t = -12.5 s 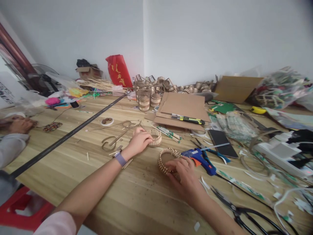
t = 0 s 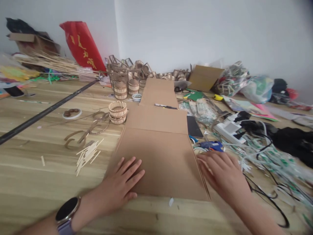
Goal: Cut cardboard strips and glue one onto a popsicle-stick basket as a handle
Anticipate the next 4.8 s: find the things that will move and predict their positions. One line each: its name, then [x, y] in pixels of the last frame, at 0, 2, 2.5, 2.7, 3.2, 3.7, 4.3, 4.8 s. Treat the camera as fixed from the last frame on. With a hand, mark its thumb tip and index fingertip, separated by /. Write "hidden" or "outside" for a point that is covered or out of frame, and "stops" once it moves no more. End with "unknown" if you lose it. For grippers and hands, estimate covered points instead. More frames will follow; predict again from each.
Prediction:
large cardboard sheet: [156, 149] [161, 143] stops
long cardboard strip: hidden hidden [178, 100] [168, 155] [163, 177] [164, 178] stops
left hand: [134, 189]/[144, 172] [127, 186]/[134, 182] [142, 191]/[144, 176] [139, 195]/[141, 182] [119, 176]/[126, 163] [118, 177]/[127, 174] [114, 180]/[123, 180] [112, 179]/[120, 176]

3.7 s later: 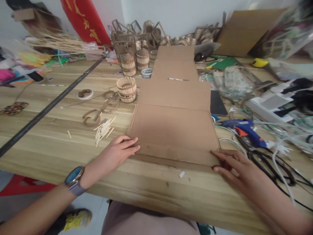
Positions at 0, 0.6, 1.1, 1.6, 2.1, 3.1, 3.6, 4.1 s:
long cardboard strip: [176, 154] [174, 156] [175, 155] [173, 156] [173, 155] [188, 158] [191, 159] hidden
left hand: [131, 151]/[139, 149] [128, 153]/[136, 153] [126, 152]/[133, 149] [123, 153]/[132, 153] [124, 153]/[133, 154] unknown
right hand: [215, 165]/[210, 152] [224, 166]/[215, 156] [227, 170]/[216, 156] [227, 167]/[217, 157] [231, 168]/[218, 159] [228, 167]/[213, 160] [191, 90]/[191, 87] [182, 81]/[184, 76]

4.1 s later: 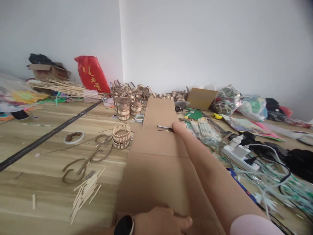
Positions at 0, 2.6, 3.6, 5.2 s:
long cardboard strip: hidden [174, 228] [178, 231] [220, 234]
black and clear pen: [165, 128] outside outside outside
left hand: outside [174, 229]/outside [179, 230]/outside [207, 231]/outside
right hand: [169, 128]/[171, 124] outside outside outside

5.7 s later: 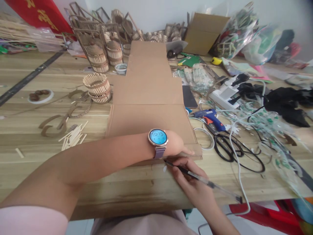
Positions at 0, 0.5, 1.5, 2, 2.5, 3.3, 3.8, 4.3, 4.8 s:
long cardboard strip: [191, 150] [191, 149] [192, 150] [192, 149] [188, 150] [160, 152] stops
black and clear pen: [202, 180] [215, 175] [201, 182] [238, 175] [210, 178] [195, 183] [162, 186] [171, 180] [199, 174]
left hand: [168, 153]/[191, 154] [177, 152]/[192, 154] [173, 154]/[192, 154] [173, 148]/[192, 154] [167, 148]/[186, 157] [134, 149]/[156, 152] [154, 153]/[146, 155] [146, 152]/[151, 153] [134, 148]/[157, 152]
right hand: [175, 166]/[174, 169] [187, 163]/[186, 166] [174, 168]/[173, 171] [205, 161]/[204, 163] [203, 161]/[193, 153] [178, 168]/[168, 162] [142, 170]/[138, 171] [148, 166]/[146, 168] [181, 168]/[181, 167]

